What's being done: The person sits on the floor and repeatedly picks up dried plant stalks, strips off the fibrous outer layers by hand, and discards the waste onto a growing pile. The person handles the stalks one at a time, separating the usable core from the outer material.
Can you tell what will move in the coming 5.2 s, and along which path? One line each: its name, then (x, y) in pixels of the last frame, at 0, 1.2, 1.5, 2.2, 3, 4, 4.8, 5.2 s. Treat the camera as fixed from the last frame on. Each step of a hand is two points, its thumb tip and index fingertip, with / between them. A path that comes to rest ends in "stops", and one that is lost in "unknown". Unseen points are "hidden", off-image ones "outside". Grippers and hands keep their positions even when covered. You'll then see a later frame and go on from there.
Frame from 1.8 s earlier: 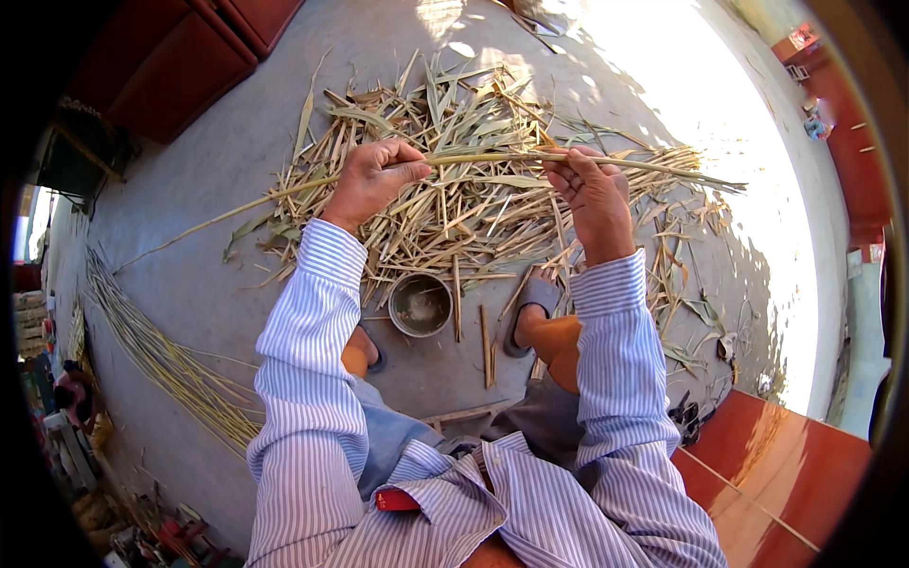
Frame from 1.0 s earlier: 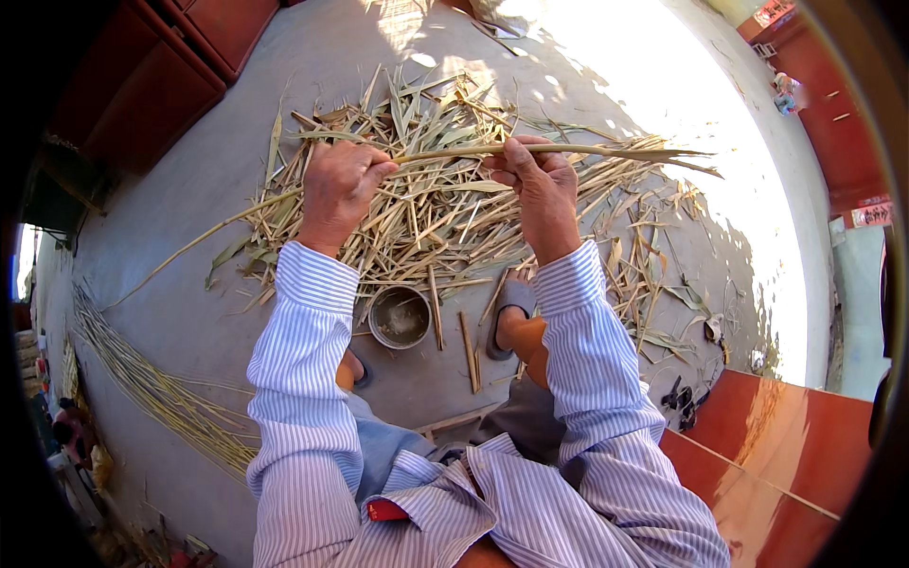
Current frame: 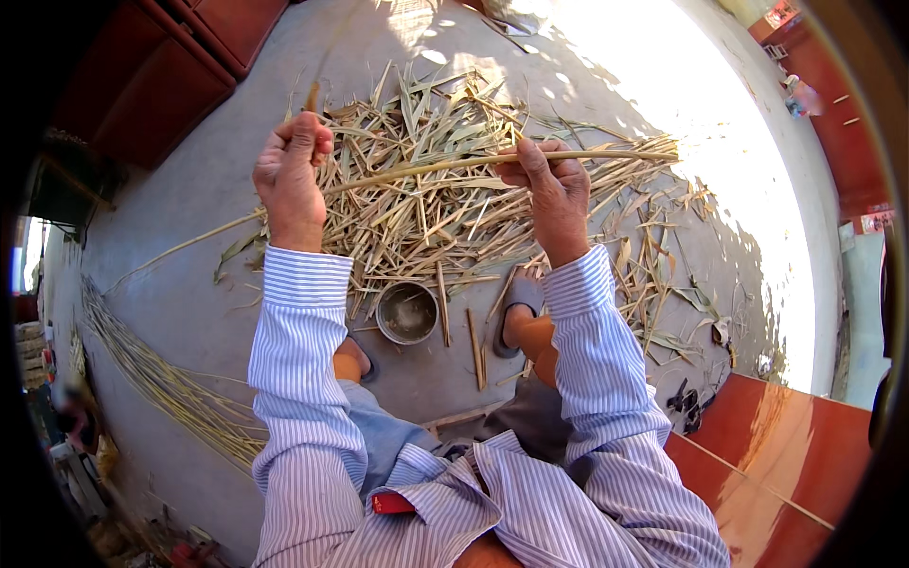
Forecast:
long dried plant stalk: (405, 172) (386, 185) (383, 160) (409, 174) (348, 170) (358, 181) (337, 178) (324, 191)
left hand: (308, 122)/(312, 125) (310, 137)/(309, 140) (380, 167)/(366, 151) (437, 174)/(418, 158) (445, 163)/(433, 146) (453, 168)/(445, 158) (213, 126)/(213, 130) (409, 179)/(401, 166)
right hand: (527, 144)/(520, 152) (559, 139)/(546, 148) (564, 142)/(547, 142) (519, 148)/(505, 145) (552, 134)/(521, 131) (533, 144)/(502, 143) (545, 145)/(522, 146) (550, 140)/(527, 142)

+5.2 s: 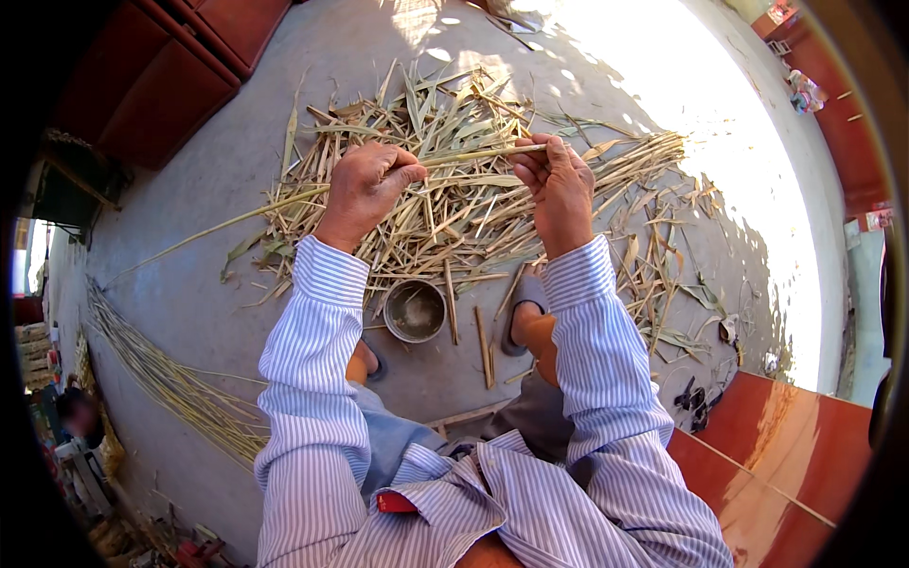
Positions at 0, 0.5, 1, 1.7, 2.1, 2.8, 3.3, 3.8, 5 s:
long dried plant stalk: (334, 186) (337, 186) (351, 190) (357, 189) (303, 211) (273, 224) (297, 208) (288, 205) (247, 433)
left hand: (420, 174)/(411, 161) (330, 132)/(314, 130) (407, 188)/(380, 187) (423, 172)/(409, 172) (451, 178)/(427, 177) (398, 193)/(393, 196) (348, 213)/(331, 216) (331, 219)/(310, 227) (274, 503)/(274, 503)
right hand: (561, 136)/(538, 138) (571, 134)/(548, 135) (566, 130)/(544, 133) (543, 125)/(529, 121) (578, 131)/(568, 138) (536, 140)/(527, 144) (496, 144)/(479, 143) (461, 147)/(453, 159) (488, 221)/(496, 202)

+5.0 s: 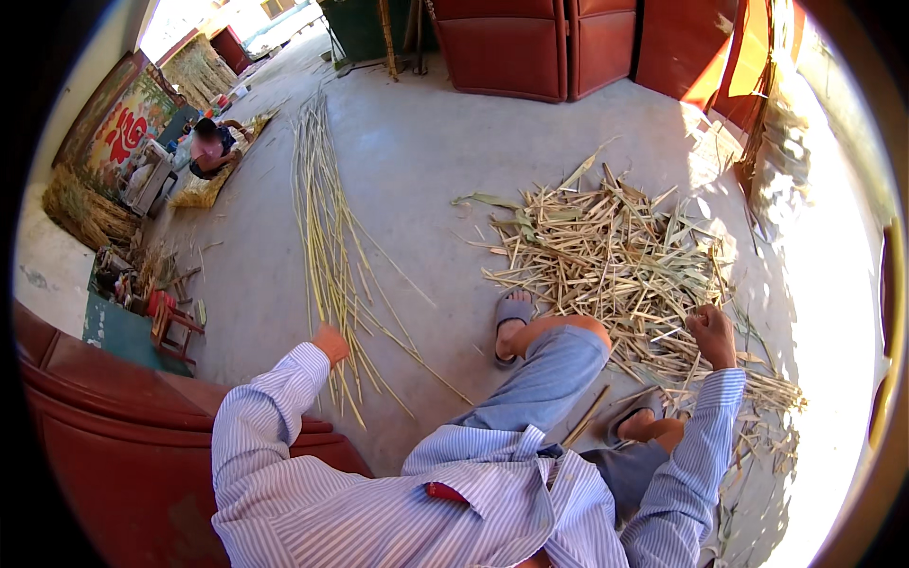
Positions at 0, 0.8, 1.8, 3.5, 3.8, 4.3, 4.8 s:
long dried plant stalk: hidden hidden (730, 390) (739, 302) (707, 256) (695, 268) (697, 268)
left hand: (330, 354)/(329, 354) (419, 308)/(426, 298) (562, 361)/(566, 360) (604, 191)/(604, 185) (667, 215)/(668, 202) (695, 263)/(691, 249) (700, 275)/(696, 258)
right hand: (693, 320)/(701, 315) (722, 400)/(717, 404) (707, 394)/(700, 392) (779, 342)/(774, 336) (771, 324)/(764, 319) (739, 304)/(734, 301) (716, 284)/(710, 284)

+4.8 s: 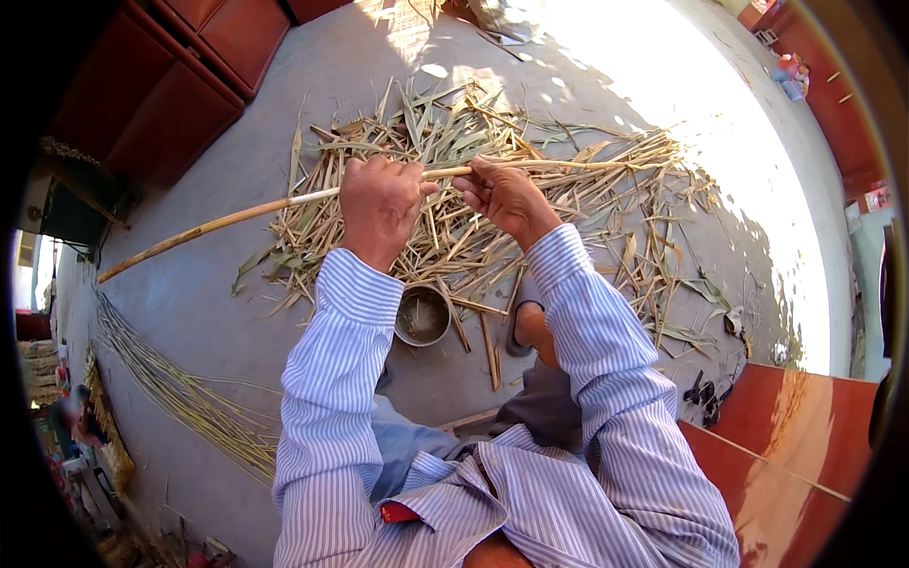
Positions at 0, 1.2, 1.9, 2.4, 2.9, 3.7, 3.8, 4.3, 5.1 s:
long dried plant stalk: (433, 173) (434, 173) (423, 157) (434, 147) (442, 157) (440, 155) (436, 161) (443, 175) (444, 167)
left hand: (435, 188)/(415, 174) (397, 191)/(384, 179) (362, 186)/(350, 178) (314, 200)/(303, 200) (380, 190)/(371, 184) (414, 160)/(397, 152) (403, 178)/(394, 175) (428, 199)/(421, 199) (414, 191)/(400, 185)
right hand: (478, 159)/(471, 165) (471, 153)/(463, 163) (515, 119)/(502, 125) (570, 117)/(565, 124) (541, 121)/(534, 129) (511, 133)/(497, 139) (497, 135)/(487, 143) (512, 133)/(502, 137) (504, 137)/(495, 147)

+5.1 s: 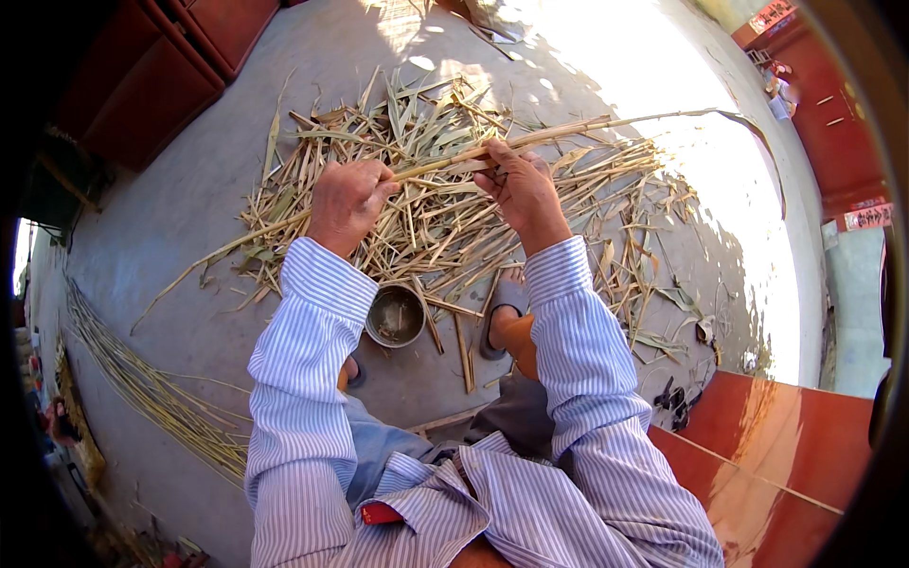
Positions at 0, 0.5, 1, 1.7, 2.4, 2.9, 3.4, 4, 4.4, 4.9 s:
long dried plant stalk: (433, 166) (422, 165) (420, 165) (405, 182) (420, 200) (415, 171) (409, 174) (384, 171) (404, 173) (391, 173)
left hand: (399, 189)/(385, 182) (394, 182)/(386, 168) (342, 131)/(315, 114) (417, 190)/(404, 190) (381, 152)/(378, 161) (403, 182)/(390, 177) (423, 181)/(415, 171) (412, 165)/(401, 162) (417, 176)/(411, 172) (366, 137)/(342, 128)
right hand: (498, 139)/(487, 148) (530, 134)/(516, 143) (526, 141)/(516, 147) (516, 133)/(502, 140) (520, 148)/(515, 153) (544, 140)/(533, 147) (528, 144)/(513, 159) (632, 160)/(610, 173) (520, 162)/(509, 161) (506, 141)/(495, 149)

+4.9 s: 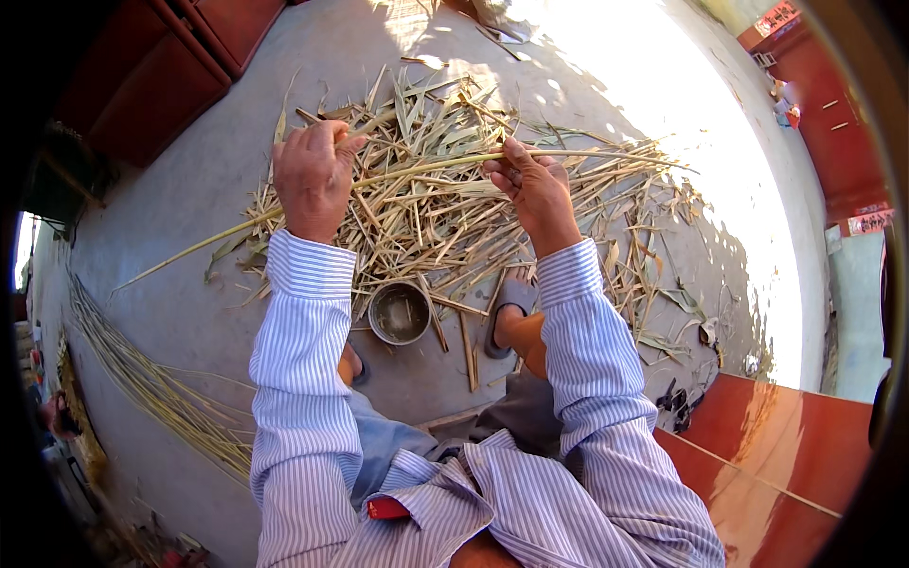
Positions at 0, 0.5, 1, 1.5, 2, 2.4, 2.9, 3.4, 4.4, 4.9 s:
long dried plant stalk: (398, 172) (383, 167) (375, 199) (392, 188) (398, 191) (378, 204) (412, 216) (413, 219) (309, 226) (215, 317)
left hand: (374, 135)/(349, 126) (321, 191)/(305, 195) (429, 187)/(412, 176) (366, 137)/(358, 139) (423, 198)/(404, 192) (420, 198)/(407, 193) (502, 187)/(497, 186) (391, 143)/(377, 145) (422, 222)/(426, 228) (235, 305)/(237, 299)
right hand: (512, 141)/(501, 149) (559, 133)/(550, 141) (482, 139)/(464, 148) (516, 136)/(507, 146) (511, 135)/(500, 141) (544, 132)/(530, 138) (554, 149)/(530, 155) (562, 157)/(544, 165) (644, 183)/(640, 186) (405, 254)/(405, 262)

